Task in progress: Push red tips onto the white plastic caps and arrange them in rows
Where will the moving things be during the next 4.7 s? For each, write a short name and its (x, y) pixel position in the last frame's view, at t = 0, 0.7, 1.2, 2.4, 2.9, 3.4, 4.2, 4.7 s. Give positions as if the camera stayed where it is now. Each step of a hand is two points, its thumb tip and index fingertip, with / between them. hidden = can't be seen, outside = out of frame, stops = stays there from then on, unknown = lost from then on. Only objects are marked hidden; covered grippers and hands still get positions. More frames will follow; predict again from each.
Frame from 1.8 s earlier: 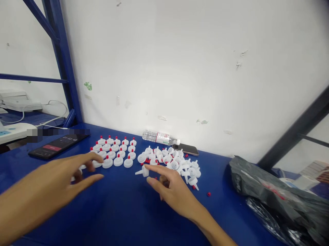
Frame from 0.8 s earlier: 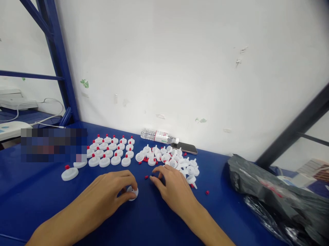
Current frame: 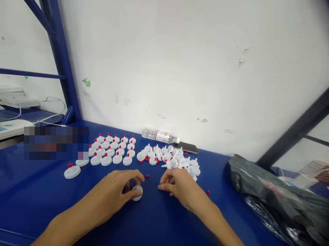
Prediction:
white plastic nozzle cap: (137, 193) (140, 196) (142, 201) hidden hidden (90, 171) stops
white plastic nozzle cap: hidden hidden hidden hidden hidden hidden (154, 173) (142, 180)
small red tip: hidden (141, 187) hidden hidden hidden hidden hidden (86, 165)
left hand: (139, 189)/(145, 185) (141, 191)/(150, 169) (144, 195)/(154, 172) unknown
right hand: (158, 189)/(159, 187) (143, 187)/(140, 188) (143, 194)/(138, 195) (160, 174)/(151, 174) (157, 173)/(152, 159) (154, 173)/(149, 157) (158, 168)/(153, 172) (148, 176)/(146, 177)

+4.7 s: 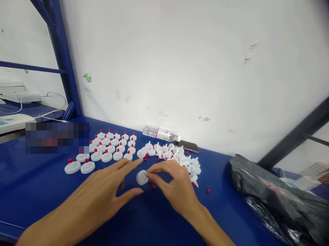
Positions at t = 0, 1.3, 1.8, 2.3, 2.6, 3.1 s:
white plastic nozzle cap: (142, 178) (136, 182) (137, 190) (135, 188) (122, 178) (103, 166)
small red tip: hidden (144, 174) (141, 184) (136, 181) hidden hidden
left hand: (137, 185)/(141, 165) (136, 189)/(141, 183) (139, 196)/(139, 192) (136, 182)/(140, 177) (123, 171)/(123, 175) (103, 157)/(103, 163)
right hand: (148, 173)/(147, 174) (147, 175)/(142, 175) (142, 187)/(138, 186) (155, 168)/(151, 171) (165, 161)/(161, 163) (168, 166)/(162, 161)

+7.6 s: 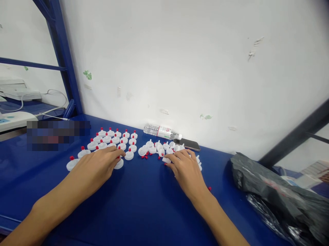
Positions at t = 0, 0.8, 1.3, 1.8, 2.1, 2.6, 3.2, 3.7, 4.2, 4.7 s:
white plastic nozzle cap: (167, 160) (144, 173) (144, 173) (144, 171) (147, 172) (150, 176) (142, 177) (126, 163) stops
white plastic nozzle cap: hidden hidden hidden hidden hidden hidden hidden hidden (177, 168) (163, 183)
small red tip: hidden hidden (167, 165) (160, 157) (150, 164) (151, 170) hidden hidden (127, 157) (127, 157)
left hand: (118, 156)/(122, 159) (120, 157)/(125, 154) (136, 172)/(144, 159) (139, 188)/(151, 179) (140, 188)/(154, 181) (142, 188)/(156, 184) (137, 171)/(142, 174) (124, 158)/(126, 161) (123, 158)/(125, 160) (131, 157)/(133, 159)
right hand: (171, 161)/(164, 158) (143, 185)/(142, 178) (170, 160)/(169, 159) (167, 163)/(159, 160) (154, 166)/(149, 165) (152, 171)/(147, 170) (146, 183)/(149, 163) (169, 160)/(162, 157) (174, 166)/(176, 165) (161, 171)/(159, 174)

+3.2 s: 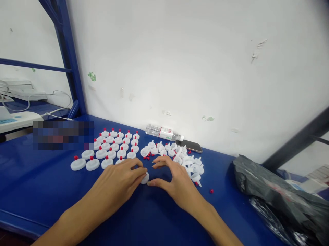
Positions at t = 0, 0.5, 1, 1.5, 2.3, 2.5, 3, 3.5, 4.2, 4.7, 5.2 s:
white plastic nozzle cap: (144, 178) (129, 164) stops
white plastic nozzle cap: hidden hidden (180, 170) (165, 185) (164, 192) (164, 192) (164, 189) (159, 182) (159, 182) (158, 182) (150, 190)
small red tip: (212, 191) (212, 191) (212, 191) (212, 191) (212, 191) (212, 191) (212, 191) (213, 191) (169, 170) (159, 178) (125, 172)
left hand: (140, 171)/(145, 175) (126, 158)/(129, 162) (125, 159)/(128, 161) (134, 158)/(136, 160) (140, 172)/(145, 177) (144, 178)/(149, 182) (147, 206)/(169, 191) (146, 201)/(166, 185) (146, 202)/(165, 185) (148, 202)/(164, 188) (147, 180)/(154, 186)
right hand: (148, 184)/(152, 164) (171, 161)/(164, 159) (176, 167)/(179, 167) (163, 172)/(161, 175) (171, 167)/(171, 172) (171, 167)/(172, 172) (195, 152)/(195, 158) (216, 193)/(216, 195) (168, 173)/(169, 173) (161, 180)/(159, 181) (150, 186)/(149, 171)

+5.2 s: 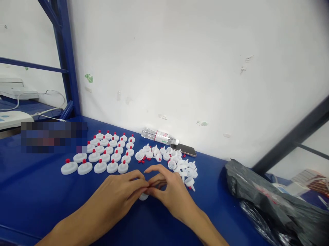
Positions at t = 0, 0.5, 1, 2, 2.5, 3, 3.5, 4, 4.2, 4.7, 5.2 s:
white plastic nozzle cap: (143, 195) (67, 186) (62, 174) (70, 168) (70, 172) hidden hidden hidden (78, 162) stops
white plastic nozzle cap: hidden hidden hidden hidden hidden hidden hidden (172, 169) (168, 168) (146, 186) (143, 187)
white plastic nozzle cap: hidden hidden hidden hidden hidden hidden hidden hidden hidden (159, 185) (164, 179)
white plastic nozzle cap: (69, 168) (69, 168) (74, 163) (80, 160) (82, 159) (82, 159) hidden hidden hidden hidden hidden
small red tip: (119, 176) (89, 171) (59, 166) hidden hidden hidden (77, 156) stops
left hand: (141, 184)/(148, 190) (65, 171)/(62, 182) (62, 161)/(56, 173) (83, 157)/(80, 158) (75, 163)/(66, 171) unknown
right hand: (144, 190)/(144, 175) (155, 181)/(149, 172) (187, 157)/(184, 157) (180, 165)/(177, 163) (179, 164)/(176, 166) (179, 165)/(175, 168) (179, 164)/(175, 164) (175, 170)/(172, 166) (172, 170)/(171, 169) (150, 191)/(149, 186) (159, 177)/(157, 175)

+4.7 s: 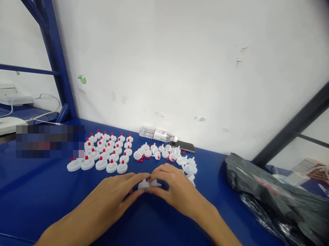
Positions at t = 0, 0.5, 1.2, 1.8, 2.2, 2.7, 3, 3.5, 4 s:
white plastic nozzle cap: (144, 185) (142, 186) (144, 182) (139, 188) (140, 190) (140, 191) (139, 193) stops
white plastic nozzle cap: (155, 183) (161, 177) (160, 180) stops
small red tip: hidden hidden hidden (173, 158) (154, 171) (143, 184) (142, 185) (137, 191) hidden
left hand: (139, 188)/(148, 176) (135, 191)/(145, 189) (139, 188)/(148, 178) (138, 185)/(141, 186) (138, 186)/(146, 169) (136, 187)/(147, 164) (136, 188)/(147, 166) (130, 189)/(144, 174) (137, 185)/(144, 184)
right hand: (148, 190)/(148, 185) (157, 175)/(156, 173) (174, 160)/(173, 159) (174, 158)/(171, 159) (153, 175)/(151, 171) (141, 188)/(137, 187) (140, 190)/(136, 189) (138, 191)/(135, 194) (138, 196)/(147, 174)

